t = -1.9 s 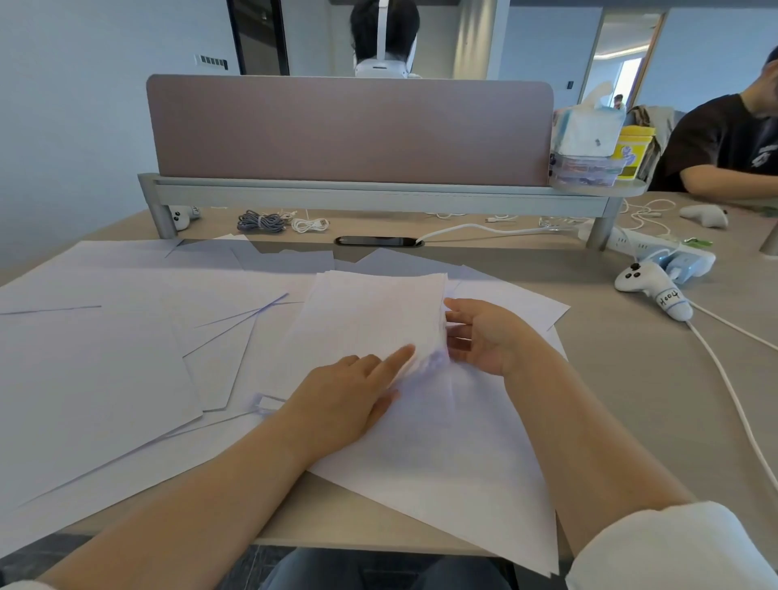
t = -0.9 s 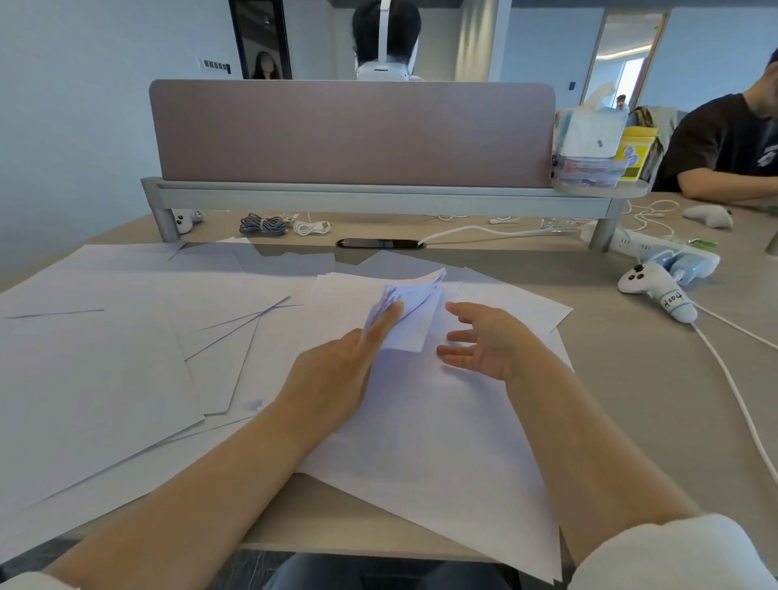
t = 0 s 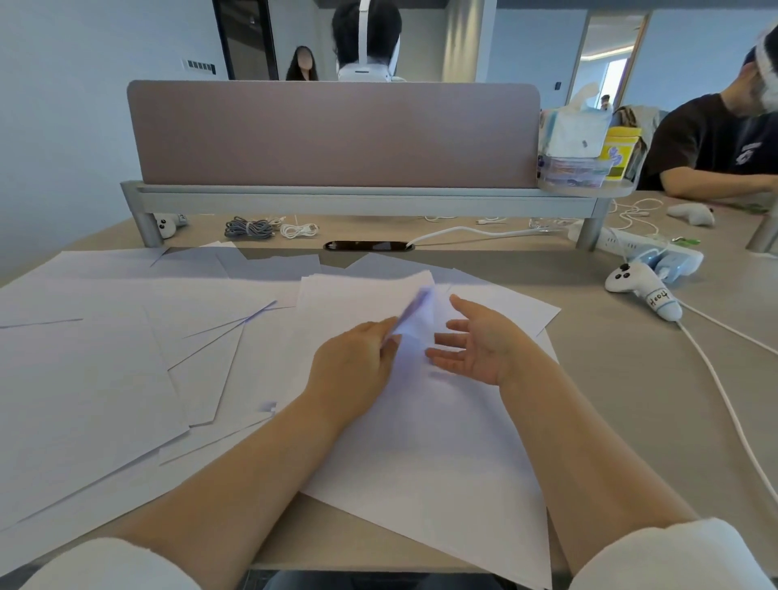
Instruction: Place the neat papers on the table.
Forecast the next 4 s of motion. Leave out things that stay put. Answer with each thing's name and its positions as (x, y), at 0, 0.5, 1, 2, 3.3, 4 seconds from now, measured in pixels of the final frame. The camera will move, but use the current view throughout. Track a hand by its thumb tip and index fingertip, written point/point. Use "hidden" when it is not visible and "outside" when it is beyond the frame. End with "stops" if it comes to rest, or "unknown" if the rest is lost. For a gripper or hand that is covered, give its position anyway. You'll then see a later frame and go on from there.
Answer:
stack of white papers: (371, 314) (376, 332) (360, 336) (363, 336) (401, 318) (441, 406)
left hand: (395, 325)/(394, 307) (370, 318)/(333, 297) (293, 324)/(283, 347) (303, 346)/(287, 357) (300, 321)/(282, 347) (364, 381)/(362, 383)
right hand: (444, 299)/(442, 325) (428, 340)/(431, 332) (424, 319)/(429, 335) (429, 315)/(426, 320) (465, 321)/(462, 317) (512, 426)/(510, 431)

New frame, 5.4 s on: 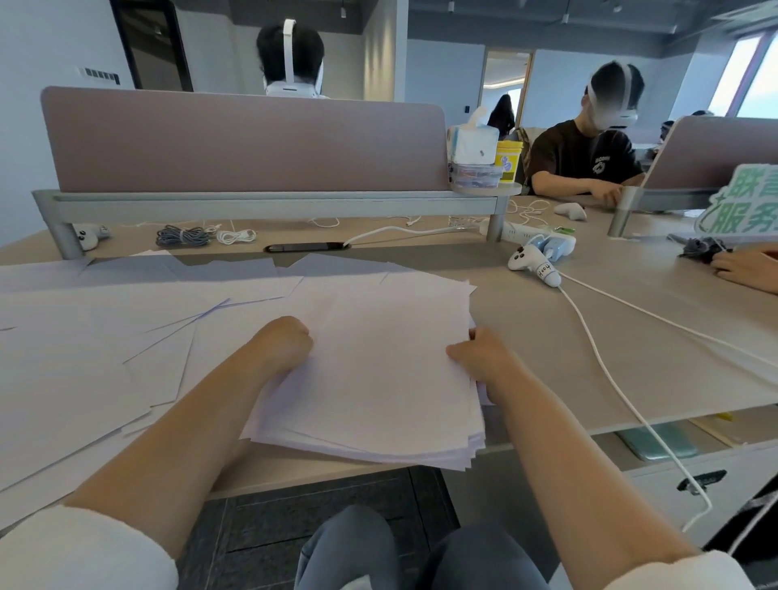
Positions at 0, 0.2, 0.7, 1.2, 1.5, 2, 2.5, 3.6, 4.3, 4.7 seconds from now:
stack of white papers: (377, 365) (379, 366) (381, 365) (382, 361) (384, 360) (392, 276) (346, 275) (331, 323) (391, 278) (389, 310)
left hand: (300, 341)/(304, 347) (320, 346)/(310, 348) (334, 363)/(325, 328) (347, 368)/(332, 337) (347, 371)/(332, 338) (323, 274)/(320, 296) (291, 279)/(289, 278) (288, 332)/(263, 337) (334, 255)/(345, 267) (349, 286)/(328, 295)
right hand: (453, 353)/(443, 350) (450, 339)/(451, 342) (444, 320)/(444, 328) (443, 317)/(442, 322) (431, 317)/(415, 327) (451, 281)/(448, 284) (398, 281)/(391, 277) (366, 293)/(357, 296) (446, 274)/(436, 273) (437, 308)/(426, 298)

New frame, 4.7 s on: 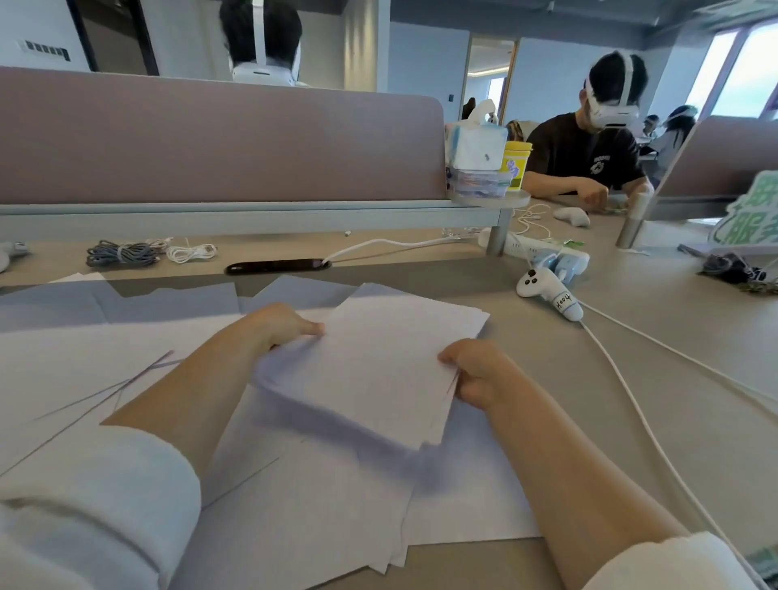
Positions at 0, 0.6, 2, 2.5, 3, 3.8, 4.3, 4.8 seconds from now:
stack of white papers: (379, 360) (382, 360) (382, 366) (448, 326) (463, 300) (431, 324) (435, 321) (450, 367)
white paper sheet: hidden hidden hidden hidden hidden hidden (398, 331) (374, 264)
left hand: (329, 329)/(302, 337) (331, 323)/(313, 316) (332, 325)/(314, 319) (334, 313)/(322, 328) (379, 298)/(407, 349) (356, 322)/(350, 328) (339, 253)/(353, 234) (322, 125)/(335, 114)
right hand: (442, 361)/(427, 347) (447, 322)/(449, 330) (432, 326)/(424, 331) (498, 288)/(483, 289) (526, 272)/(500, 264) (488, 331)/(496, 324) (483, 341)/(478, 334) (475, 351)/(470, 339)

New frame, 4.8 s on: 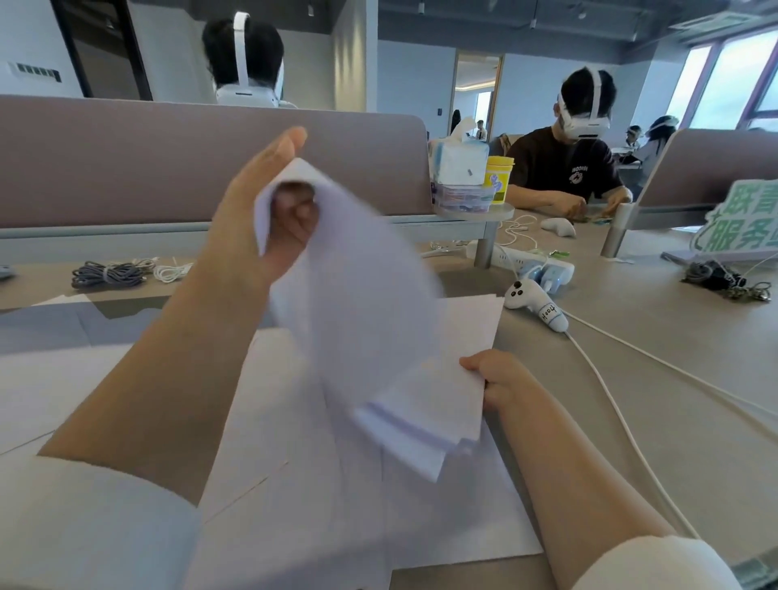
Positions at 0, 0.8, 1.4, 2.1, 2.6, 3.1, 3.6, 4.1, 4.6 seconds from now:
stack of white papers: (438, 383) (396, 416) (396, 397) (385, 358) (400, 379) (380, 417) (379, 396) (380, 401) (392, 369)
white paper sheet: (353, 286) (387, 354) (398, 385) hidden hidden hidden hidden hidden hidden
white paper sheet: hidden (358, 508) (358, 508) (331, 462) (286, 376) (396, 289) (379, 392) hidden hidden
left hand: (298, 154)/(309, 145) (327, 366)/(320, 342) (343, 398)/(317, 387) (298, 327)/(313, 336) (289, 283)/(304, 295) (332, 197)/(357, 209) (307, 357)/(289, 366) (315, 353)/(296, 370) (330, 337)/(324, 354)
right hand: (462, 367)/(456, 354) (444, 373)/(440, 349) (473, 313)/(434, 339) (452, 352)/(450, 334) (442, 364)/(432, 349) (443, 365)/(430, 366) (442, 331)/(427, 352) (427, 357)/(415, 361) (452, 355)/(446, 359)

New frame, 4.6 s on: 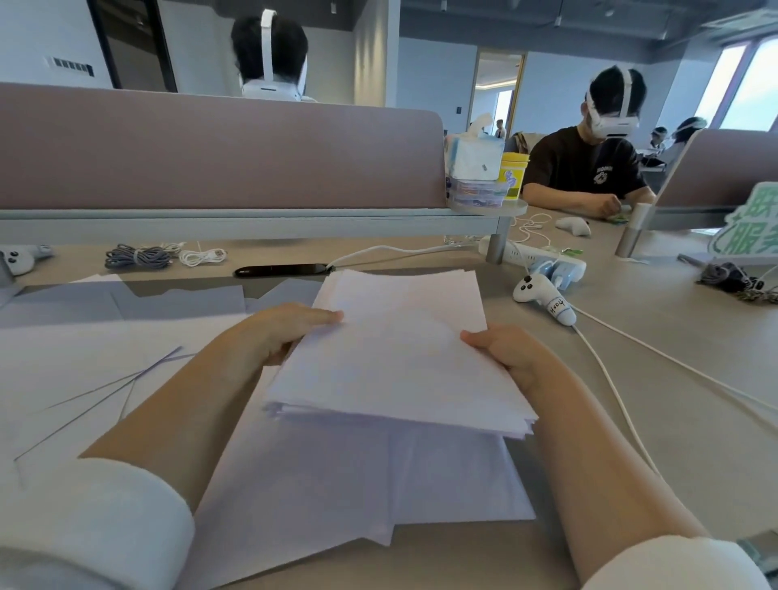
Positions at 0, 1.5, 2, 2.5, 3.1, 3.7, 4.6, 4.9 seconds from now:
stack of white papers: (401, 350) (445, 289) (251, 393) (158, 360) outside outside outside outside
left hand: (344, 317)/(338, 333) (352, 308)/(349, 345) (156, 342)/(165, 361) (17, 388)/(21, 352) outside outside outside outside
right hand: (459, 339)/(453, 343) (500, 236)/(463, 238) (323, 374)/(318, 376) (242, 333)/(241, 329) outside/(10, 425) outside outside outside

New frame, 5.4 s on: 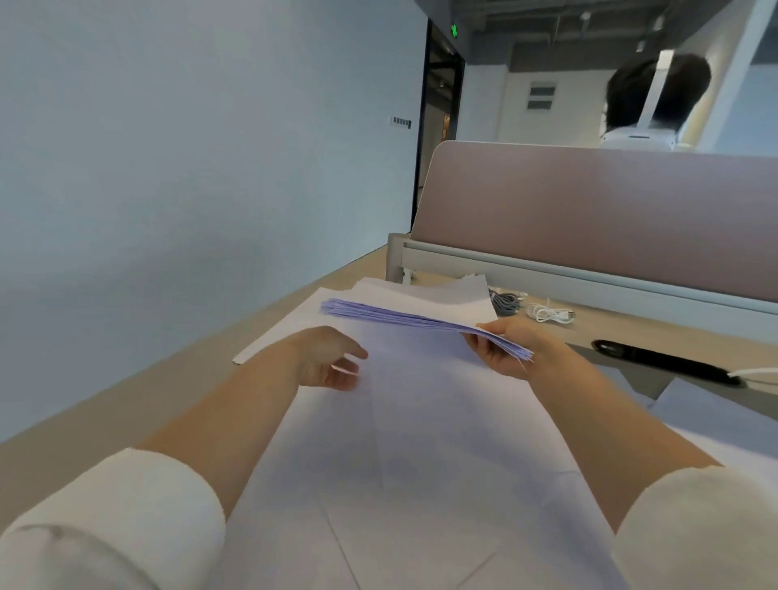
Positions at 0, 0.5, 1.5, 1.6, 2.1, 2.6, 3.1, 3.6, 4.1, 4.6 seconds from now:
stack of white papers: (425, 314) (424, 312) (364, 313) (357, 311) (338, 340) (335, 338) (336, 342) (338, 325) (479, 448) (527, 456)
left hand: (364, 350)/(365, 361) (409, 411)/(374, 375) (288, 339)/(290, 327) (285, 335)/(289, 326) (293, 308)/(276, 327) (290, 324)/(267, 322) (293, 331)/(283, 335) (265, 318)/(294, 292) (403, 350)/(425, 382) (397, 394)/(383, 405)
right hand: (474, 331)/(465, 330) (476, 330)/(468, 327) (414, 332)/(408, 334) (409, 334)/(403, 337) (383, 335)/(385, 343) (386, 328)/(388, 334) (381, 332)/(386, 335) (408, 291)/(394, 294) (564, 366)/(541, 376) (609, 453)/(594, 455)

